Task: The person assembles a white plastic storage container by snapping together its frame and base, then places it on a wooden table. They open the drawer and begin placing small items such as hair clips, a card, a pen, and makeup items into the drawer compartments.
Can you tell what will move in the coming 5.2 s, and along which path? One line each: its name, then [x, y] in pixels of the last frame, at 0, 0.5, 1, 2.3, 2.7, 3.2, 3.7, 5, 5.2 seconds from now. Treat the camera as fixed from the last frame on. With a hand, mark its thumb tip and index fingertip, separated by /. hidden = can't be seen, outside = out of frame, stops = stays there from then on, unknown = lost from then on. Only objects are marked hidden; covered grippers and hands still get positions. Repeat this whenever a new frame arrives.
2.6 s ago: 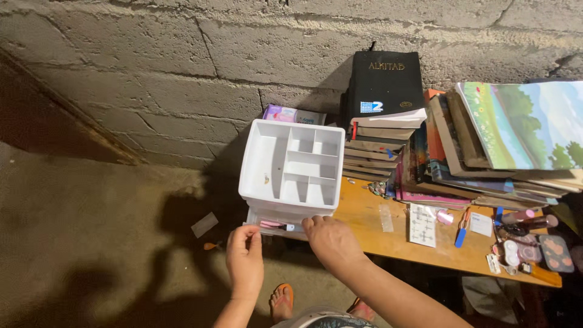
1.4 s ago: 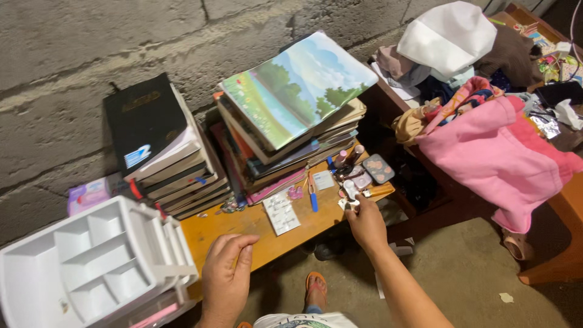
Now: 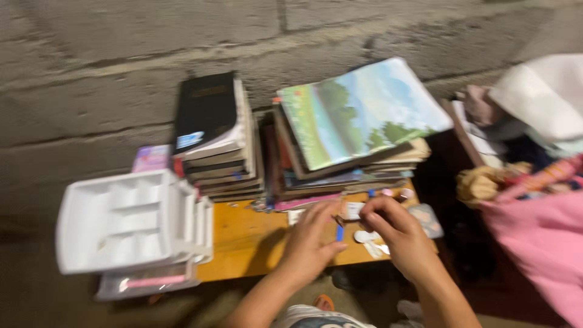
wristwatch with thin brown strap: [343, 220] [279, 259] [211, 296] [123, 259] [107, 284] [134, 272] [129, 276] stops
clear plastic drawer with pink star clip: hidden hidden hidden [150, 253] [133, 267] [134, 269] [120, 278] [136, 272] [134, 272]
left hand: [342, 243]/[337, 208] [265, 269]/[268, 261] [170, 293]/[176, 279] [140, 263]/[153, 264] [138, 283]/[148, 282] [138, 281]/[147, 284] [82, 300]/[72, 291] [109, 288]/[96, 268] [104, 285]/[94, 276]
right hand: [369, 214]/[365, 214] [302, 260]/[297, 252] [215, 303]/[216, 301] [125, 265]/[135, 263] [110, 286]/[112, 278] [144, 274]/[143, 269] [158, 263]/[149, 254] [175, 290]/[163, 274] [173, 288]/[158, 275]

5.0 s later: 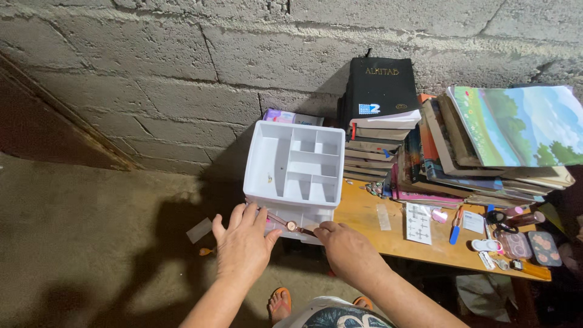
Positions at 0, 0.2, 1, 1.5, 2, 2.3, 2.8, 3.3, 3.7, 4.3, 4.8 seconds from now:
wristwatch with thin brown strap: [291, 226] [291, 224] [300, 209] hidden hidden hidden hidden hidden hidden hidden hidden
dark floral case: [544, 248] [544, 248] [544, 248] [544, 248] [544, 248] [544, 248] [532, 245] [538, 253] [482, 266] [427, 242] [373, 256]
clear plastic drawer with pink star clip: [291, 224] [292, 223] [291, 221] [274, 224] stops
left hand: [278, 230]/[262, 209] [276, 226]/[261, 216] [297, 231]/[269, 210] [298, 242]/[289, 214] [381, 244]/[382, 225] [409, 250]/[408, 235] [463, 258]/[462, 245] [472, 252]/[468, 246] [487, 251]/[477, 242] [418, 230]/[417, 223] [353, 238]/[364, 234]
right hand: [334, 250]/[319, 232] [336, 247]/[318, 232] [335, 240]/[327, 230] [340, 246]/[323, 222] [413, 251]/[406, 237] [473, 270]/[469, 260] [524, 256]/[557, 251] [545, 257]/[533, 255] [498, 265]/[477, 257] [495, 256]/[521, 247] [517, 250]/[519, 255]

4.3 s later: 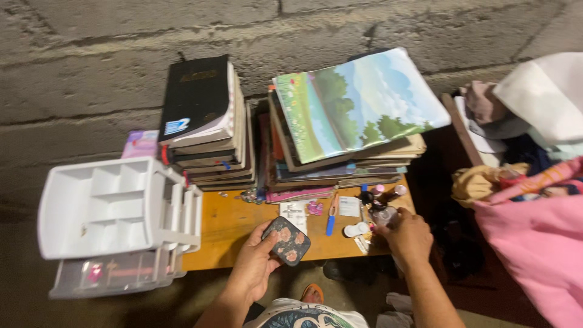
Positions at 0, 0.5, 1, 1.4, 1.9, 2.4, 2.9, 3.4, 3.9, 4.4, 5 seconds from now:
dark floral case: [287, 241] [237, 268] [176, 313] [101, 315] [121, 297] [121, 287] [128, 285] [125, 291] [141, 277] [165, 281] [181, 274]
clear pink contact lens case: [386, 217] [408, 217] [330, 241] [190, 313] [188, 278] [183, 285] [181, 273] [182, 275] [182, 277] [178, 290] outside
clear plastic drawer with pink star clip: [108, 274] [108, 274] [108, 274] [108, 274] [121, 259] [109, 259] [83, 269] stops
clear plastic drawer with long pink item: [169, 267] [169, 267] [146, 271] [129, 275] [107, 279] [101, 276] [100, 276] [94, 274] [85, 278] stops
clear plastic drawer with wide compartments: hidden hidden hidden hidden hidden hidden hidden hidden [105, 270] [107, 272] [124, 274]
left hand: [275, 231]/[280, 222] [213, 255]/[229, 247] [159, 287]/[177, 287] [85, 287]/[98, 277] [103, 268]/[120, 258] [104, 258]/[115, 249] [107, 254]/[127, 255] [109, 258]/[130, 251] [123, 246]/[137, 250] [162, 253]/[169, 255] [169, 250]/[179, 249]
right hand: [375, 229]/[400, 213] [407, 213]/[412, 216] [335, 243]/[333, 235] [189, 312]/[195, 295] [184, 277]/[188, 259] [179, 283]/[183, 262] [176, 271]/[194, 248] [175, 277]/[205, 240] [177, 272]/[188, 254] [178, 290]/[181, 273] outside/[201, 305]

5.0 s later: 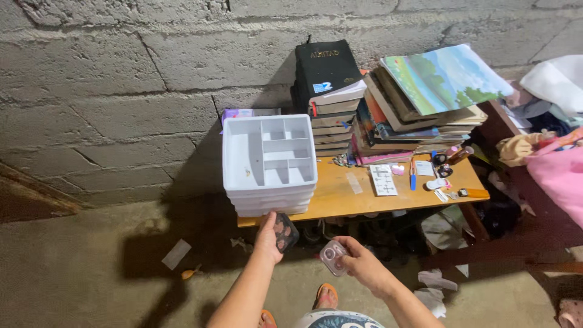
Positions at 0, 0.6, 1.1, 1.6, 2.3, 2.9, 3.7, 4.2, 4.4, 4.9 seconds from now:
dark floral case: [284, 232] [276, 231] [284, 237] [287, 269] [260, 274] [272, 244] [283, 222] [289, 223] stops
clear pink contact lens case: [334, 258] [301, 209] [302, 198] [286, 215] [268, 220] [258, 226] stops
clear plastic drawer with wide compartments: [272, 212] [263, 215] [270, 214] [271, 225] [276, 228] stops
left hand: [273, 211]/[277, 212] [266, 209]/[271, 218] [276, 216]/[278, 219] [280, 240]/[283, 244] [242, 253]/[253, 250] [252, 241]/[255, 236] [258, 250]/[267, 247] [264, 243]/[273, 240] [270, 246]/[279, 245] [280, 247]/[282, 241]
right hand: [339, 260]/[333, 241] [296, 216]/[298, 177] [299, 200]/[305, 177] [288, 218]/[294, 203] [276, 214]/[275, 211] [278, 240]/[277, 227] [297, 221]/[300, 211] [325, 246]/[322, 229] [365, 237]/[363, 225] [434, 196]/[427, 186]

